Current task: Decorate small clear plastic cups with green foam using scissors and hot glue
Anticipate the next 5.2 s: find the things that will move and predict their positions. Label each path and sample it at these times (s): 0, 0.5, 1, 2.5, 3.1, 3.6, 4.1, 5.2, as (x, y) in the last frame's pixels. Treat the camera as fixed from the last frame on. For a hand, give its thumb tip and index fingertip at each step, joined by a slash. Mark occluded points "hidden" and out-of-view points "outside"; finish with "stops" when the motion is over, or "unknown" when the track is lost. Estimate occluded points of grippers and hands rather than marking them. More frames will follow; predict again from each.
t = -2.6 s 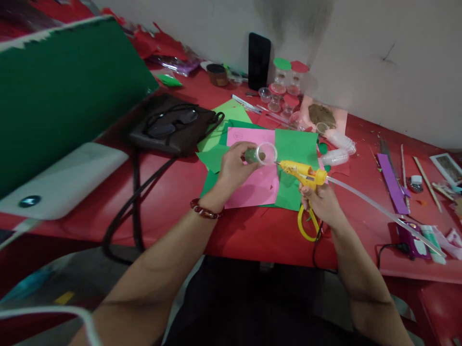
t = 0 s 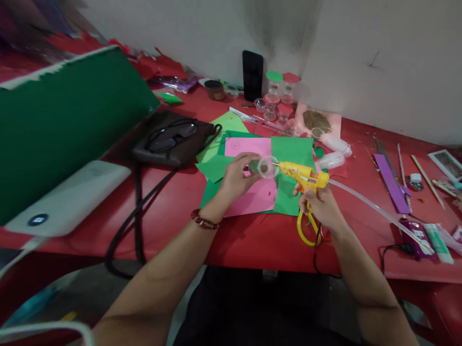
right hand: (304, 187)/(296, 194) (304, 182)/(300, 195) (304, 182)/(303, 199) (301, 185)/(301, 200) (298, 189)/(299, 202) (298, 185)/(302, 202) (297, 189)/(299, 204) (291, 192)/(298, 208)

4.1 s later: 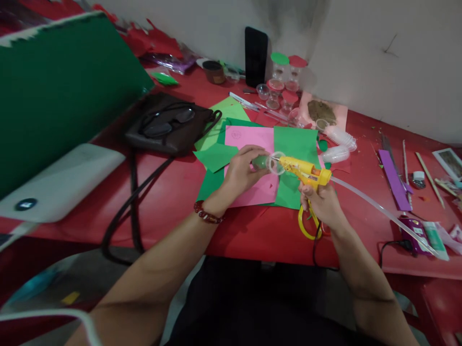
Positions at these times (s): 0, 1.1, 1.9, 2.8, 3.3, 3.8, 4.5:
clear plastic cup hourglass: (271, 163) (269, 160) (266, 156) stops
left hand: (270, 168)/(270, 156) (266, 167)/(266, 154) (264, 165)/(262, 153) (260, 162)/(258, 149) (263, 165)/(262, 152) stops
right hand: (302, 183)/(302, 198) (296, 185)/(301, 202) (292, 186)/(301, 205) (292, 186)/(303, 202) (296, 186)/(299, 200) stops

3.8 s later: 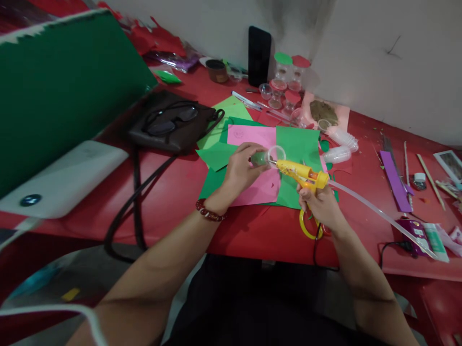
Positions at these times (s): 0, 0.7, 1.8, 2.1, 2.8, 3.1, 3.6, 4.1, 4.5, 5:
yellow hot glue gun: (305, 175) (304, 176) (306, 176) (308, 175) (304, 177) (306, 176) (309, 174) (310, 174) (313, 171) (315, 170)
clear plastic cup hourglass: (270, 158) (268, 155) (265, 152) (267, 154) (272, 160) (274, 162) (276, 165) stops
right hand: (298, 186)/(302, 200) (298, 186)/(303, 203) (296, 185)/(305, 202) (302, 185)/(303, 197) (294, 190)/(303, 200) (296, 187)/(304, 200) (299, 183)/(305, 196) (299, 184)/(306, 202) (304, 179)/(308, 195) (305, 177)/(309, 197)

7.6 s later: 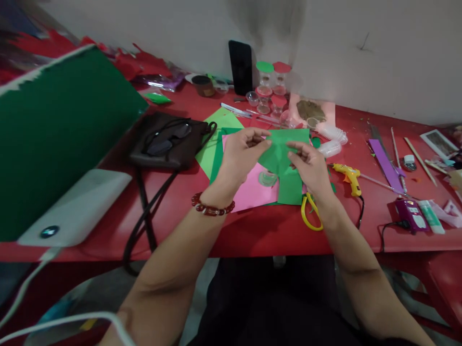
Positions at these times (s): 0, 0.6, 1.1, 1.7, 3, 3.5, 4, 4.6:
small green foam piece: (279, 153) (274, 166) (269, 168) (267, 167) (272, 167) (273, 154) (286, 170) (285, 169)
left hand: (271, 145)/(271, 138) (266, 159)/(267, 151) (236, 140)/(244, 141) (214, 129)/(237, 137) (255, 174)/(258, 161) (272, 170)/(268, 167) (286, 180)/(276, 175) (266, 158)/(272, 150)
right hand: (285, 153)/(284, 146) (282, 163)/(277, 157) (255, 189)/(256, 164) (255, 190)/(258, 160) (304, 156)/(290, 145) (302, 153)/(288, 147) (301, 151)/(292, 151) (268, 182)/(270, 161)

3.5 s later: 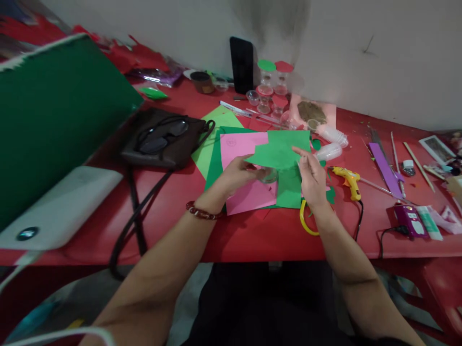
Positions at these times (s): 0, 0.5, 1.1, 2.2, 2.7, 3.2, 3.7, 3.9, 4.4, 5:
small green foam piece: (273, 156) (285, 173) (283, 172) hidden (290, 177) stops
left hand: (272, 172)/(267, 168) (285, 182)/(275, 177) (265, 160)/(272, 151) (284, 189)/(293, 160) (283, 188)/(293, 167) stops
right hand: (303, 156)/(289, 149) (302, 154)/(292, 153) (266, 184)/(269, 162) (272, 186)/(270, 165) (287, 200)/(284, 166) (295, 197)/(285, 169) (296, 195)/(285, 169) (297, 194)/(284, 169) (297, 190)/(285, 168) (301, 189)/(285, 168)

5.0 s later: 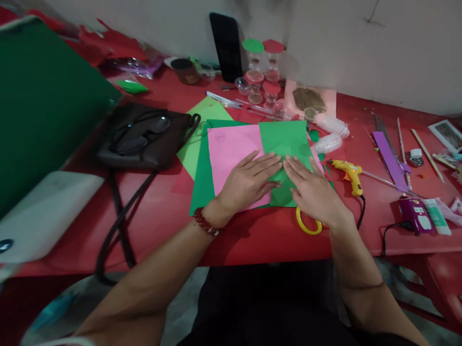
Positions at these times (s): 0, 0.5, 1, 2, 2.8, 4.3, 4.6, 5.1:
left hand: (279, 183)/(287, 165) (279, 183)/(286, 165) (280, 183)/(285, 165) (276, 181)/(282, 160) (268, 178)/(283, 165) (278, 188)/(290, 166) (276, 183)/(289, 165) (275, 184)/(288, 164)
right hand: (296, 186)/(279, 164) (300, 186)/(278, 164) (298, 185)/(278, 163) (285, 181)/(276, 156) (284, 182)/(274, 163) (274, 184)/(267, 164) (277, 187)/(268, 164) (277, 187)/(266, 162)

